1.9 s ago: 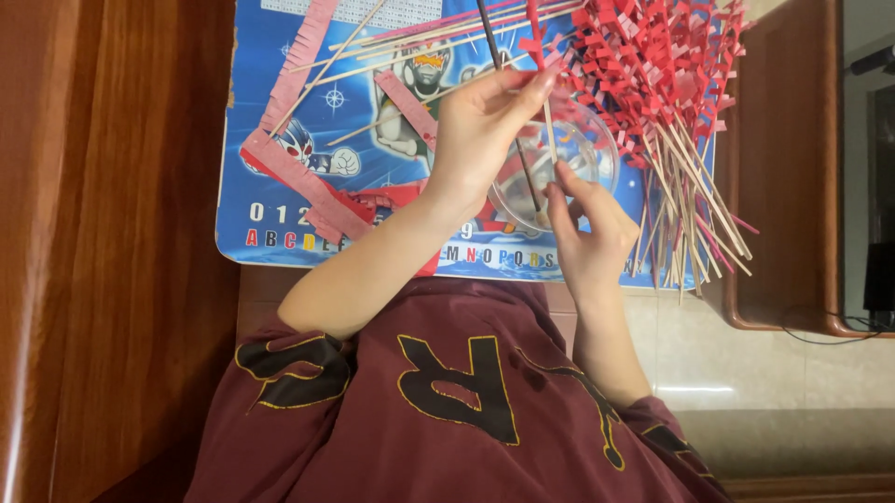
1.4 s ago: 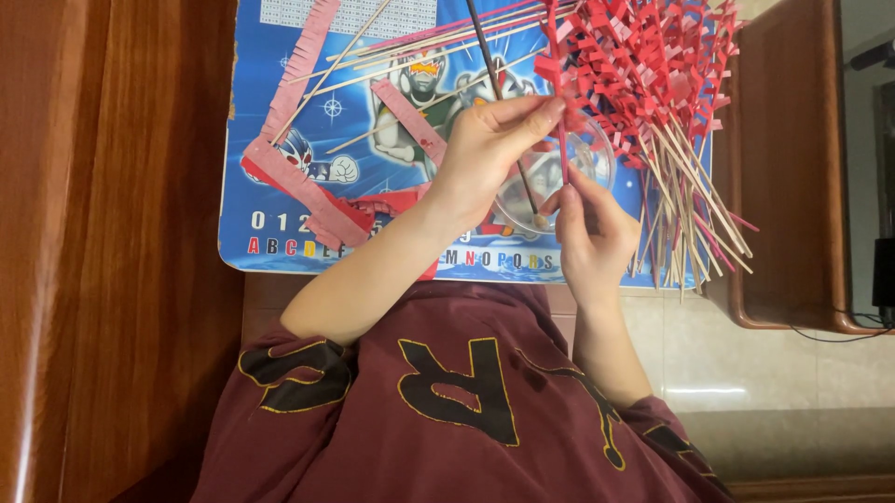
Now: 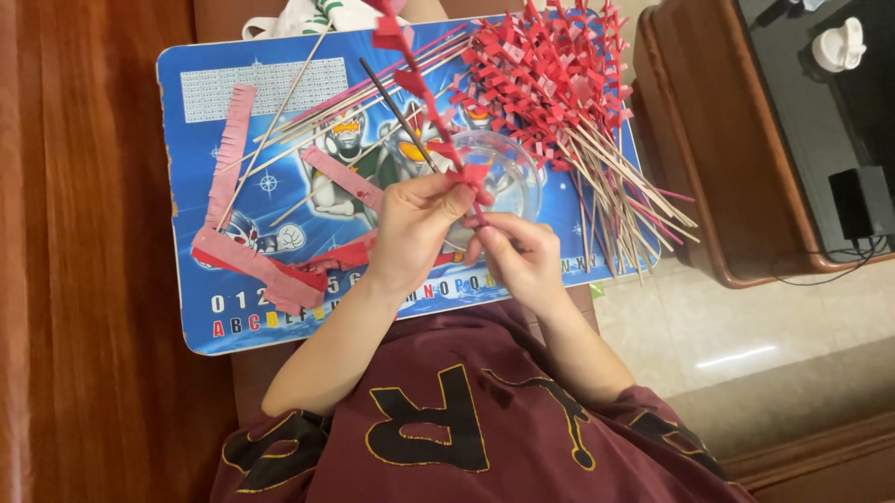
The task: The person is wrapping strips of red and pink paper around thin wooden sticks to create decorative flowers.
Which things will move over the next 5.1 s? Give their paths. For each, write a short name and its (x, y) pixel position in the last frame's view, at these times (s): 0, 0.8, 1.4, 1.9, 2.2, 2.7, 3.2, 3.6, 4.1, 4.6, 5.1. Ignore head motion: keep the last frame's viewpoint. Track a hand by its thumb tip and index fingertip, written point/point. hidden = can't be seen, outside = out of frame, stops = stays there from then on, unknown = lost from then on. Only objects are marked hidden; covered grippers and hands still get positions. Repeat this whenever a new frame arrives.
stick wrapped in red paper fringe: (441, 133) (436, 135) (439, 131) (529, 138) (635, 118) (630, 110) hidden hidden hidden hidden hidden
pink and tan wooden stick: hidden hidden hidden hidden hidden hidden hidden (376, 43) (336, 27) (494, 116) (697, 230)
thin pink-sided wooden stick: (271, 129) (271, 129) (271, 129) (271, 129) (271, 129) (271, 129) (307, 79) (312, 95) (301, 109) (289, 124) (289, 124)
thin plain wooden stick: hidden hidden hidden hidden hidden hidden hidden (361, 59) (318, 132) (353, 122) (353, 122)
left hand: (465, 192)/(480, 186) (467, 200)/(474, 192) (469, 208)/(475, 193) (442, 178)/(470, 175) (310, 138)/(349, 142) (337, 113)/(333, 100) (325, 116)/(325, 110) (322, 115)/(320, 91) (326, 104)/(326, 96) (297, 63)/(288, 48) (404, 207)/(406, 169)
right hand: (485, 229)/(468, 222) (481, 232)/(468, 220) (481, 242)/(473, 216) (542, 205)/(536, 192) (641, 149)/(644, 145) (644, 147)/(647, 137) (638, 149)/(641, 139) (633, 150)/(635, 139) (626, 151)/(626, 139) (604, 160)/(603, 144) (609, 193)/(597, 190)

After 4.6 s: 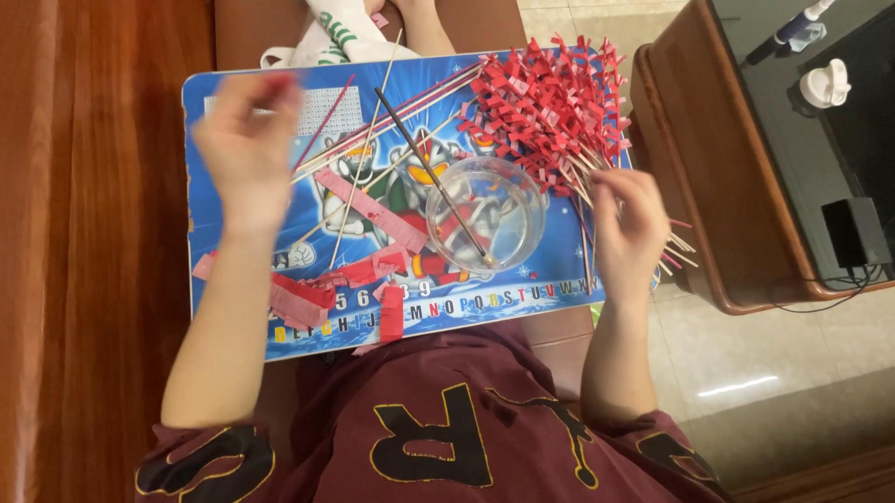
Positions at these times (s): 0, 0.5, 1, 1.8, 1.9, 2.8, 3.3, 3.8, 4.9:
pink and tan wooden stick: (487, 150) (679, 258) (645, 253) (628, 230) (629, 230) (641, 256) (670, 266) (596, 225) (533, 289)
pink and red fringed paper strip: (243, 178) (243, 178) (243, 178) (243, 178) (243, 178) (243, 178) (243, 178) (220, 138) (242, 153)
left hand: (308, 103)/(300, 89) (403, 234)/(406, 199) (344, 253)/(342, 237) (416, 226)/(421, 209) (410, 207)/(412, 190) (254, 138)/(248, 130) (256, 130)/(255, 127) (237, 147)/(239, 126) (253, 158)/(259, 139)
right hand: (595, 190)/(594, 176) (600, 221)/(589, 218) (555, 202)/(550, 198) (565, 193)/(558, 191) (561, 194)/(555, 190) (543, 211)/(537, 202) (551, 206)/(548, 201) (554, 197)/(548, 196) (527, 247)/(499, 225)

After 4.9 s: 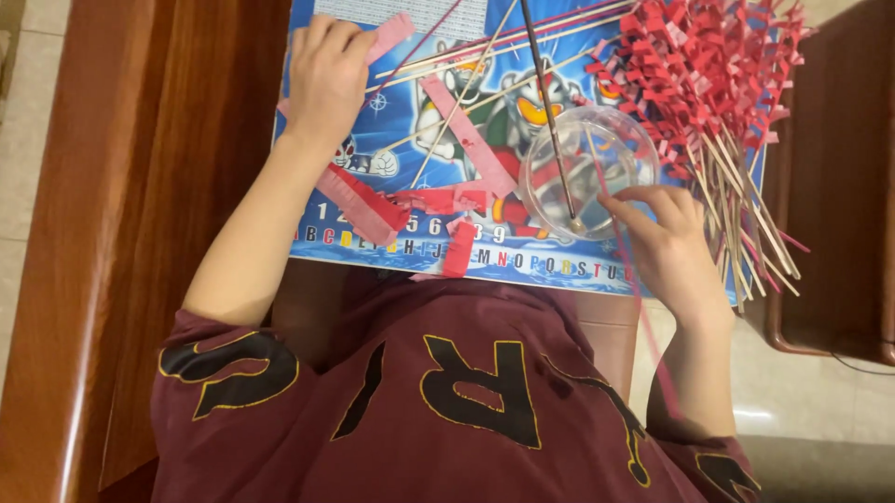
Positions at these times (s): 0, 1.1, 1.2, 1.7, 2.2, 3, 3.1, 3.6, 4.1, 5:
pink and tan wooden stick: (632, 272) (609, 275) (609, 275) (609, 275) (609, 275) (609, 275) (609, 275) (616, 274) (669, 266) (636, 207)
pink and red fringed paper strip: (378, 42) (354, 73) (339, 69) (365, 74) (416, 85) (510, 106) (518, 118) (461, 119) (473, 122) (587, 117)
crumpled pink fringed paper strip: hidden (386, 134) (377, 132) (401, 133) (399, 151) stops
left hand: (362, 56)/(374, 36) (368, 3)/(360, 16) (350, 2)/(347, 16) (311, 2)/(301, 16) unknown
right hand: (627, 228)/(607, 196) (413, 137)/(413, 120) (411, 138)/(414, 117) (397, 115)/(427, 118) (424, 126)/(403, 82) (534, 122)/(527, 121) (531, 134)/(531, 132) (593, 232)/(627, 219) (649, 255)/(664, 234) (629, 222)/(630, 207)

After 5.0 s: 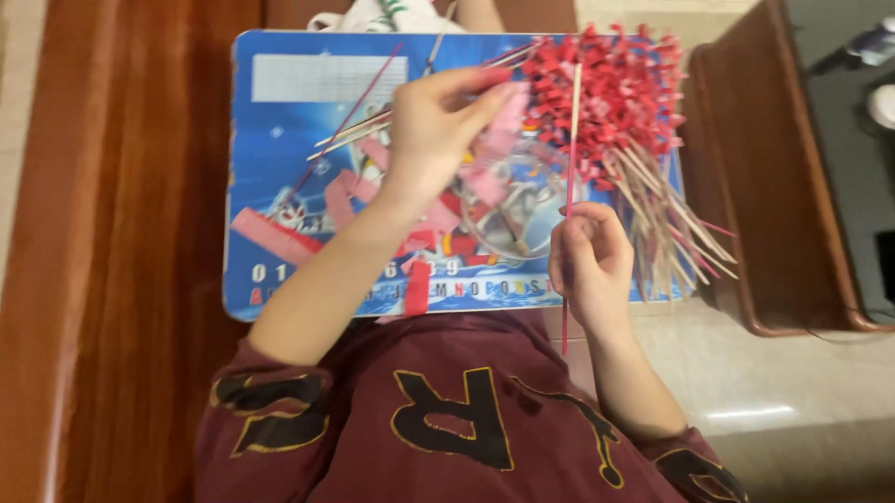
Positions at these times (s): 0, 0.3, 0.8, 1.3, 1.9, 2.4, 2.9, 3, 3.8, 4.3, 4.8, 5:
pink and tan wooden stick: (569, 210) (550, 208) (549, 209) (545, 206) (539, 207) (543, 207) (543, 206) (543, 206) (562, 205) (554, 208) stops
pink and red fringed paper strip: (496, 140) (513, 128) (517, 132) (543, 128) (558, 134) (567, 135) (563, 137) (565, 137) (577, 142) (573, 158) (564, 164) (562, 165)
left hand: (506, 92)/(505, 82) (510, 80)/(513, 66) (507, 78)/(509, 66) (522, 101)/(531, 79) (525, 104)/(534, 80) (528, 113)/(533, 86) (528, 111)/(533, 88) (527, 112)/(532, 89) (531, 122)/(540, 101) (524, 126)/(538, 108) (518, 130)/(528, 116) (514, 129)/(520, 117)
right hand: (570, 224)/(568, 211) (556, 228)/(555, 213) (554, 231)/(553, 216) (550, 230)/(549, 215) (548, 231)/(548, 214) (551, 229)/(551, 215) (551, 230)/(551, 215) (551, 230)/(552, 215) (567, 226)/(577, 210) (566, 231)/(567, 215) (564, 232)/(559, 213) (565, 230)/(557, 212)

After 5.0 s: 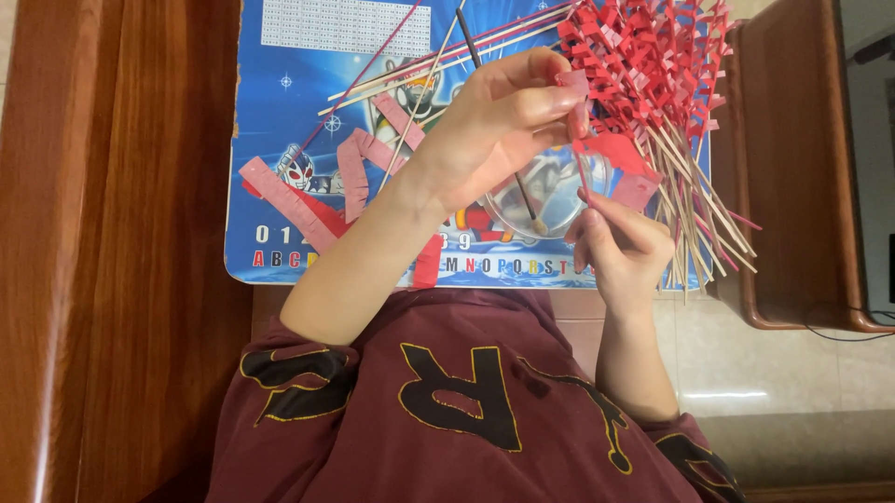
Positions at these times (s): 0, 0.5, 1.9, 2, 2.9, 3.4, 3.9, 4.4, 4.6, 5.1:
pink and tan wooden stick: (585, 190) (587, 184) (571, 175) (570, 176) (571, 162) (572, 160) (560, 170) (560, 149) stops
pink and red fringed paper strip: (607, 144) (618, 132) (572, 107) (571, 108) (590, 107) (593, 102) (576, 104) (582, 95) (582, 98) (567, 112)
left hand: (559, 98)/(565, 85) (565, 90)/(590, 70) (524, 45)/(532, 11) (523, 47)/(533, 12) (548, 78)/(566, 45) (554, 80)/(573, 51) (551, 88)/(577, 73) (552, 92)/(569, 76) (551, 97)/(570, 81) (555, 104)/(571, 91)
right hand: (588, 213)/(582, 194) (589, 207)/(578, 190) (574, 219)/(579, 211) (574, 221)/(576, 211) (578, 218)/(577, 211) (579, 219)/(578, 209) (569, 221)/(549, 219) (566, 219)/(548, 199) (567, 216)/(545, 199) (569, 214)/(541, 203)

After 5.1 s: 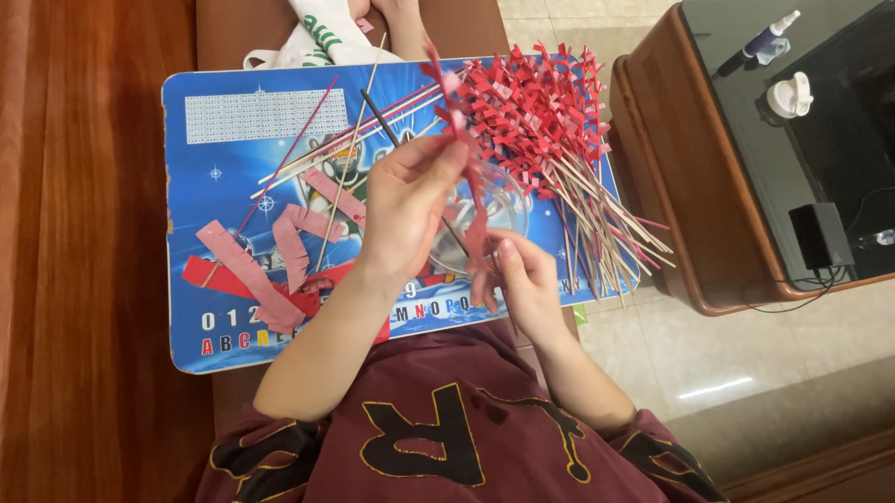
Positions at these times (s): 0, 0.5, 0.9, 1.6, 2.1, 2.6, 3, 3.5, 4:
pink and tan wooden stick: (475, 196) (475, 194) (479, 196) (488, 195) (499, 181) (485, 186) (489, 185) (494, 181) (504, 183)
pink and red fringed paper strip: (468, 161) (473, 153) (471, 150) (480, 141) (501, 141) (480, 134) (481, 138) (490, 134) (500, 138)
left hand: (456, 156)/(468, 142) (453, 160)/(473, 151) (459, 175)/(480, 169) (471, 177)/(482, 161) (484, 186)/(501, 178) (469, 163)/(484, 156) (475, 183)/(495, 173) (486, 191)/(499, 181) (495, 199)/(505, 184)
right hand: (501, 245)/(476, 239) (493, 250)/(473, 253) (496, 255)/(476, 266) (505, 244)/(476, 255) (515, 239)/(490, 251) (502, 241)/(485, 235) (511, 240)/(486, 239) (519, 236)/(491, 245) (523, 229)/(497, 234)

